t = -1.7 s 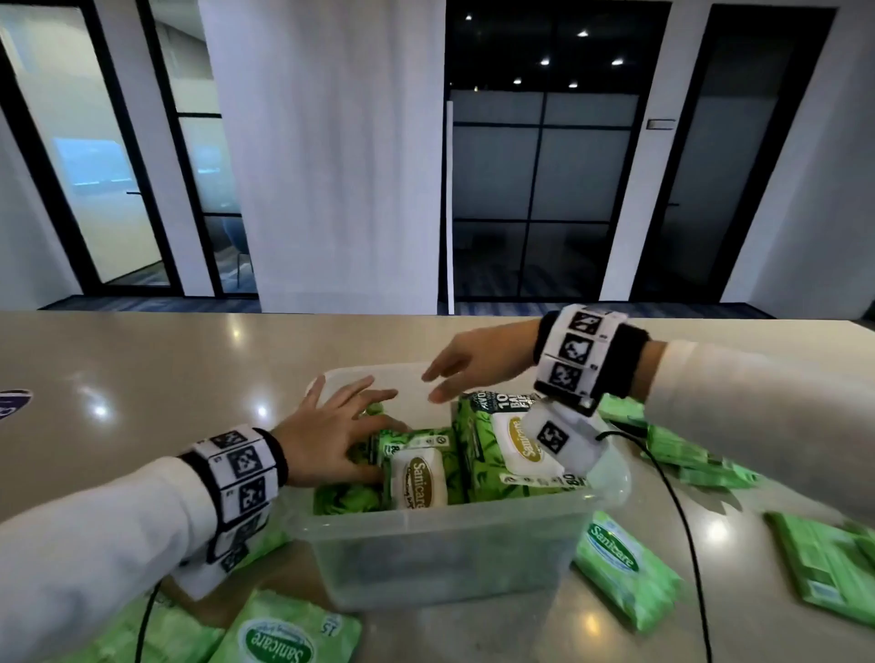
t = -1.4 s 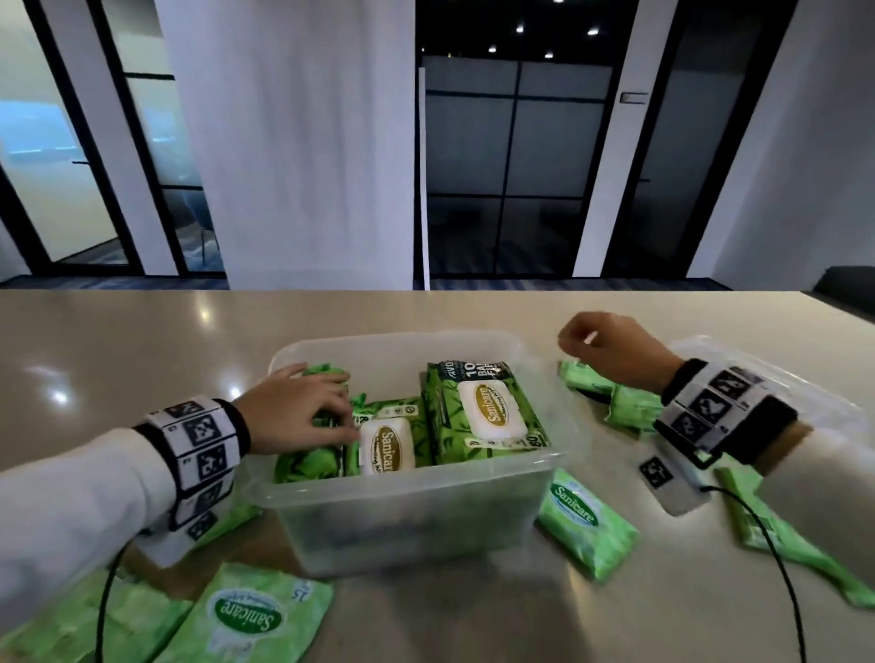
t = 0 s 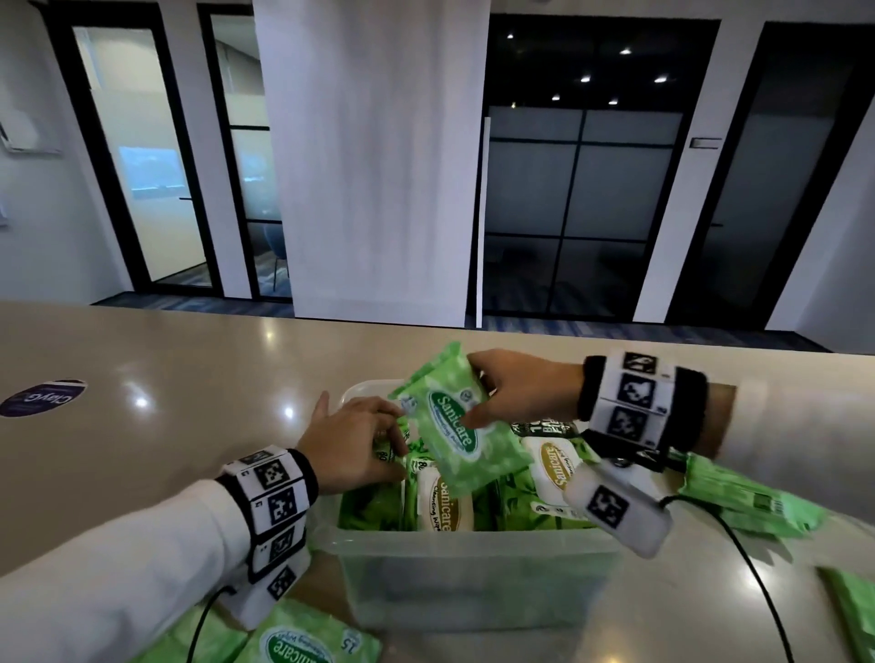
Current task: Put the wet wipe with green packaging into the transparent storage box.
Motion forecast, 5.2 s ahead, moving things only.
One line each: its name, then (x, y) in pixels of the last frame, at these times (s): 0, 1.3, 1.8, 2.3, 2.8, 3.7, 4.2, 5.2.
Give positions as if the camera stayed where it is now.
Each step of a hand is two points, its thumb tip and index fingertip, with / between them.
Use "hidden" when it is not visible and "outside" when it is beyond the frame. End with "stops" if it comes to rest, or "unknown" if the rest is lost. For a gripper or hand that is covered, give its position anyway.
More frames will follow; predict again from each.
light green Sanicare wipes pack: (458, 424) (450, 516) stops
light green Sanicare wipes pack: (304, 643) (304, 643) (304, 643) (304, 643) (304, 643) (304, 643) (304, 643) outside
light green Sanicare wipes pack: (191, 643) (191, 643) (191, 643) (191, 643) (191, 643) (191, 643) outside outside
left hand: (409, 468)/(405, 453) (407, 492)/(432, 491) (414, 498)/(417, 494) (406, 401)/(423, 422) (264, 501)/(238, 485) (212, 570)/(226, 509) outside/(194, 584) outside/(179, 625)
right hand: (463, 424)/(455, 394) (503, 512)/(501, 502) (501, 509)/(501, 510) (482, 584)/(510, 554) (472, 565)/(492, 543) (472, 562)/(465, 509) outside outside/(302, 597)

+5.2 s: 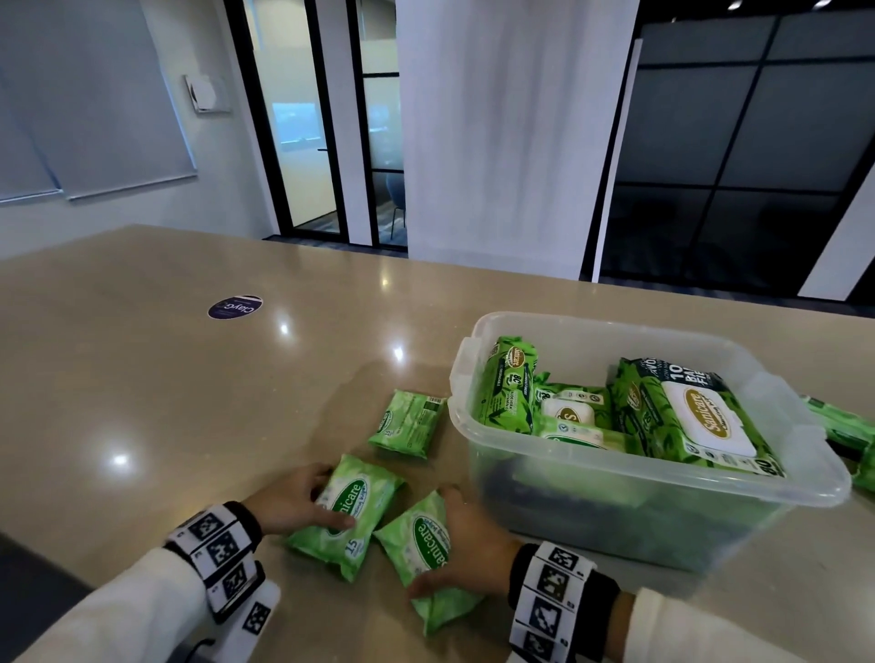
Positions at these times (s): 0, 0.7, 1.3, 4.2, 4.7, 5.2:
light green Sanicare wipes pack: (428, 554) (400, 525) (385, 335) hidden (592, 429) (592, 429)
left hand: (358, 527)/(344, 483) (379, 472)/(386, 478) (399, 346)/(387, 307) unknown
right hand: (401, 600)/(436, 485) (401, 520)/(415, 495) (544, 445)/(525, 411) (649, 512)/(613, 406) (649, 484)/(612, 420) (638, 482)/(610, 402)

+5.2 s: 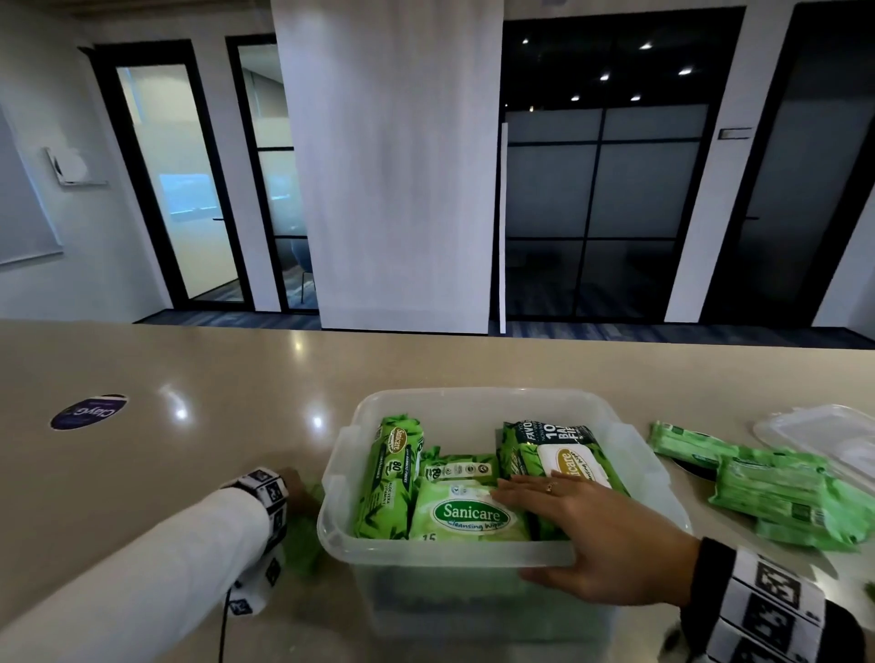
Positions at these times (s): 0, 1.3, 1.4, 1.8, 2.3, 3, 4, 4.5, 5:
light green Sanicare wipes pack: (304, 530) (489, 395) (487, 400) (477, 426) (466, 461) (464, 468) stops
left hand: (317, 495)/(300, 485) (467, 342)/(458, 350) (458, 371)/(448, 370) (435, 453)/(430, 405) (423, 444)/(427, 414) (426, 459)/(444, 441) (430, 460)/(448, 444) (417, 458)/(441, 443) (440, 466)/(454, 446)
right hand: (512, 571)/(483, 481) (472, 406)/(482, 394) (474, 413)/(482, 396) (470, 422)/(476, 407) (465, 455)/(451, 448) (503, 435)/(489, 440) (497, 476)/(492, 456) (651, 395)/(641, 386) (757, 495)/(762, 467)

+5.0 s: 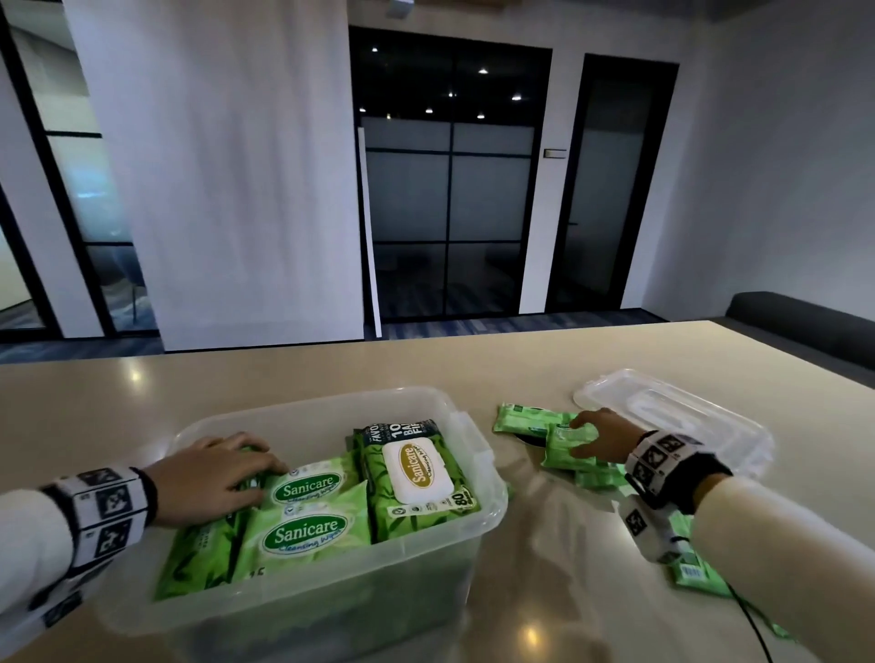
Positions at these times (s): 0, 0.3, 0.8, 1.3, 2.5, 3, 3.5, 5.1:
stack of green wipes packs: (585, 455) (585, 446) (585, 444) (572, 457) (534, 511) stops
light green Sanicare wipes pack: (532, 421) (532, 421) (532, 421) (532, 421) (514, 435) (522, 449) (508, 409) (420, 453)
left hand: (281, 490)/(299, 464) (263, 486)/(294, 468) (275, 492)/(294, 473) (281, 480)/(302, 465) (282, 462)/(285, 469) (273, 460)/(281, 466) (272, 460)/(277, 469) unknown
right hand: (571, 452)/(575, 429) (574, 448)/(601, 399) (570, 457)/(596, 412) (559, 471)/(577, 422) (522, 441)/(519, 418) (518, 453)/(518, 422) (501, 424)/(507, 417) (419, 429)/(429, 404)

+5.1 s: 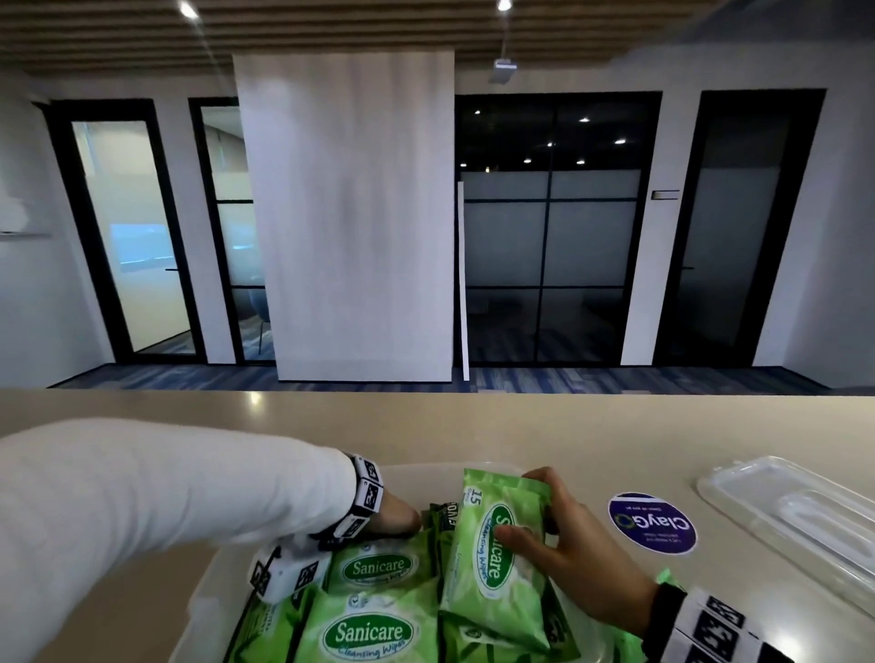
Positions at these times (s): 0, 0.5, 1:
right hand: (498, 532)/(511, 498) (492, 520)/(506, 495) (505, 507)/(514, 482)

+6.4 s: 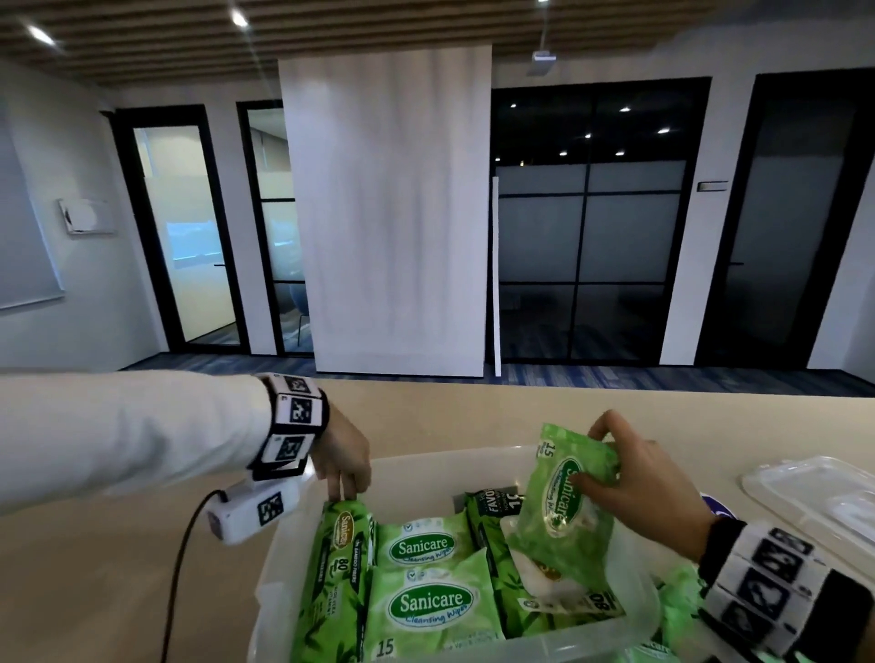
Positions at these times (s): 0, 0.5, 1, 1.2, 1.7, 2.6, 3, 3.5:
stack of green wipes packs: (677, 612) (677, 612) (677, 612) (677, 612) (677, 612) (677, 612) (677, 612) outside
light green Sanicare wipes pack: (566, 503) (430, 440) (371, 493) (371, 495) hidden hidden hidden hidden
left hand: (362, 485)/(352, 499) (359, 520)/(358, 513) (346, 514)/(354, 508) (348, 514)/(361, 502) (348, 510)/(350, 505) (362, 505)/(336, 515) (385, 525)/(381, 521) (384, 530)/(405, 522)
right hand: (569, 484)/(588, 451) (447, 430)/(447, 412) (382, 481)/(382, 476) (386, 502)/(390, 504) (380, 521)/(389, 523) (441, 449)/(417, 442) (665, 542)/(647, 531) outside/(619, 623)

